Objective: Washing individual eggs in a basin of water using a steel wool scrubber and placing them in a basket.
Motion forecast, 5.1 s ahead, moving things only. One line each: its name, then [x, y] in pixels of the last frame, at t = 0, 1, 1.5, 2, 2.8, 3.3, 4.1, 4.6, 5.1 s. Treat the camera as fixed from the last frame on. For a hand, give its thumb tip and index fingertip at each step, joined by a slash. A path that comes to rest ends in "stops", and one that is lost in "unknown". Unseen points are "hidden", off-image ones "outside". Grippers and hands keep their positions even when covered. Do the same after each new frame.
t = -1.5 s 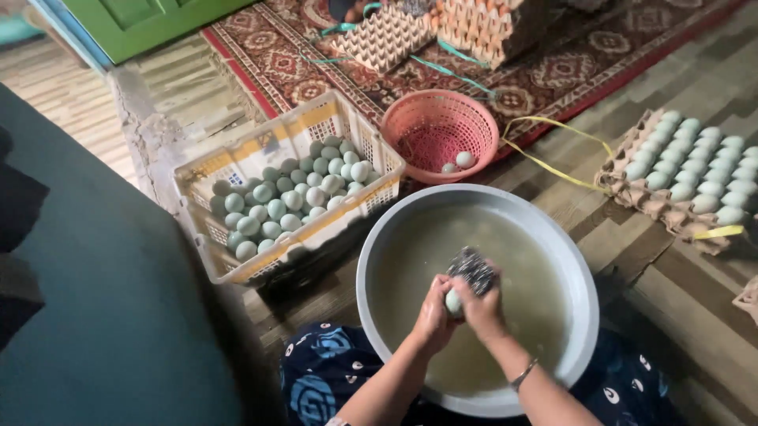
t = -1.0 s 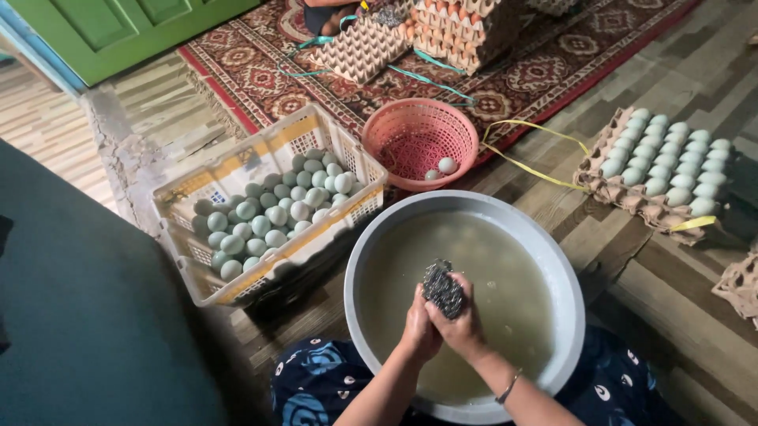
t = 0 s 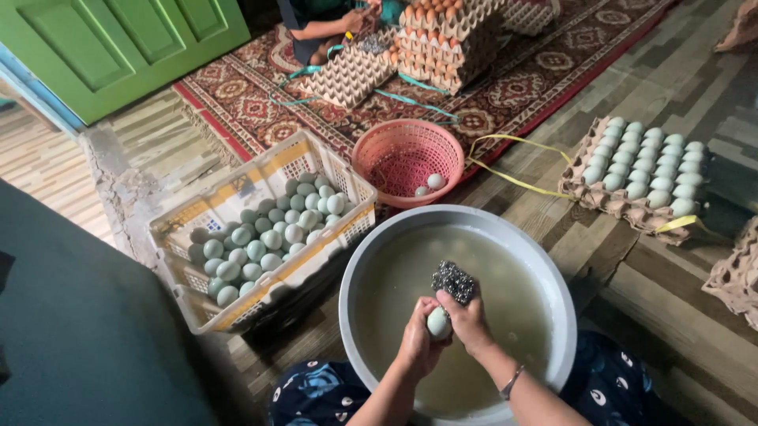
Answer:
pale blue-green egg: [438, 322] [427, 311] [433, 317] [425, 312] [433, 316] [437, 318] [431, 316] [427, 314] [437, 320]
steel wool scrubber: [454, 283] [455, 294] [445, 284] [436, 290] [432, 300] [450, 285] [436, 291] [437, 297] [449, 280]
left hand: [433, 302]/[431, 306] [414, 291]/[429, 304] [426, 294]/[438, 302] [422, 300]/[436, 304] [420, 300]/[437, 305] [422, 302]/[437, 304] [419, 299]/[434, 303] [425, 299]/[436, 302] [427, 299]/[436, 303]
right hand: [437, 295]/[455, 276] [446, 309]/[458, 278] [438, 294]/[454, 277] [426, 307]/[450, 280] [421, 312]/[446, 282] [437, 296]/[458, 278] [426, 305]/[448, 277] [430, 305]/[453, 279] [435, 287]/[443, 285]

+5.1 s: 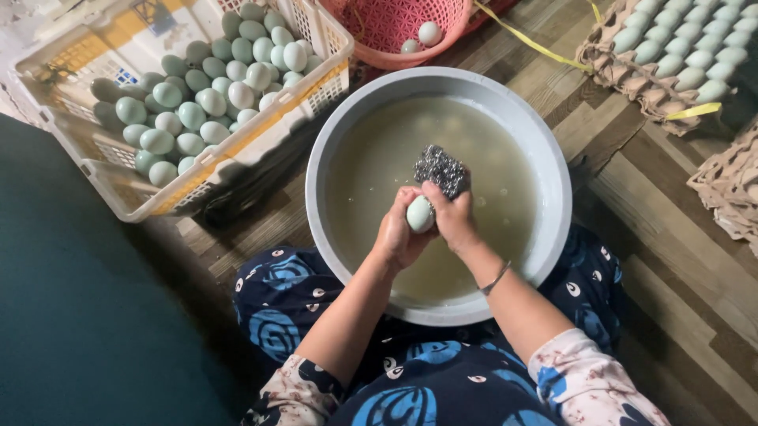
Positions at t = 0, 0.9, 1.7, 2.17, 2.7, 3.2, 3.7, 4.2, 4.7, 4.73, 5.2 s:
pale blue-green egg: [420, 214] [421, 217] [411, 208] [405, 203] [416, 213] [417, 212] [417, 212] [415, 212] [418, 212] stops
steel wool scrubber: [441, 172] [445, 172] [441, 185] [436, 185] [437, 176] [417, 195] [437, 178] [431, 180] [424, 190] [426, 187] [441, 176]
left hand: [411, 191]/[421, 195] [418, 188]/[425, 195] [419, 213]/[404, 197] [388, 188]/[411, 187] [414, 191]/[427, 196] [411, 193]/[424, 198] [410, 193]/[425, 196] [410, 190]/[427, 196] [415, 193]/[430, 199] [414, 191]/[429, 198] [409, 195]/[428, 199]
right hand: [424, 179]/[433, 176] [428, 189]/[447, 172] [437, 204]/[449, 172] [419, 202]/[454, 175] [421, 190]/[443, 169] [406, 209]/[435, 176] [420, 194]/[448, 169] [417, 193]/[448, 168] [413, 199]/[447, 170] [415, 197]/[448, 169] [419, 189]/[450, 168]

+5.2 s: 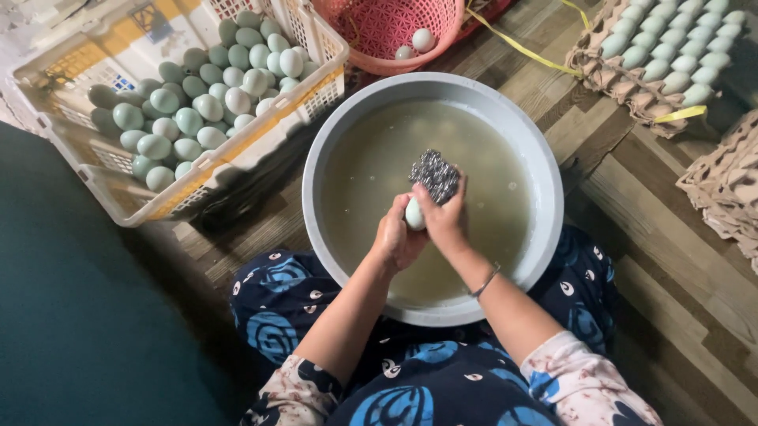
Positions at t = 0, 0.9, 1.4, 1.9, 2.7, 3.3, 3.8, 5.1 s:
steel wool scrubber: [435, 176] [440, 177] [430, 180] [414, 195] [439, 181] [425, 186] [437, 173] [429, 182]

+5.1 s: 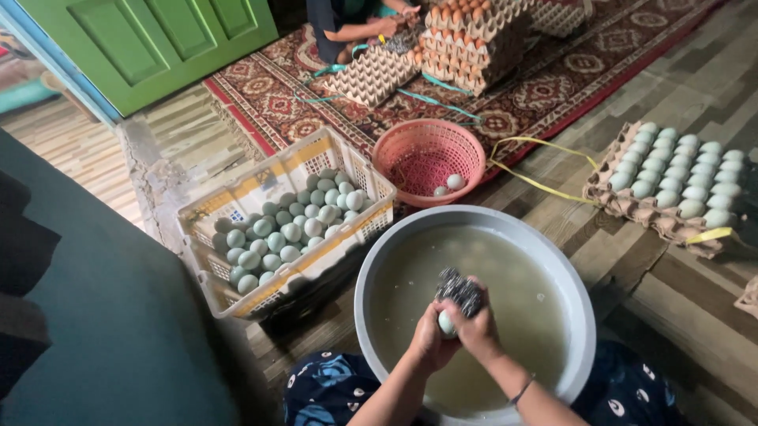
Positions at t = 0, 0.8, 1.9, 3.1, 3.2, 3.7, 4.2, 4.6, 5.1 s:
pale blue-green egg: [448, 322] hidden [453, 320] [455, 320] [455, 320] [449, 318] [443, 316] [435, 311] [439, 323]
steel wool scrubber: [459, 292] [469, 304] [469, 292] [460, 308] [466, 287] [452, 306] [473, 305] stops
left hand: [448, 304]/[456, 304] [448, 317]/[440, 313] [447, 306]/[461, 310] [443, 297]/[452, 307] [442, 301]/[451, 310] [443, 300]/[453, 308] [428, 302]/[430, 305] [427, 298]/[425, 300] [435, 307]/[424, 310]
right hand: [449, 306]/[465, 284] [464, 314]/[473, 288] [454, 304]/[479, 284] [447, 315]/[471, 289] [453, 299]/[472, 286] [441, 315]/[466, 291] [468, 341]/[486, 290] outside outside

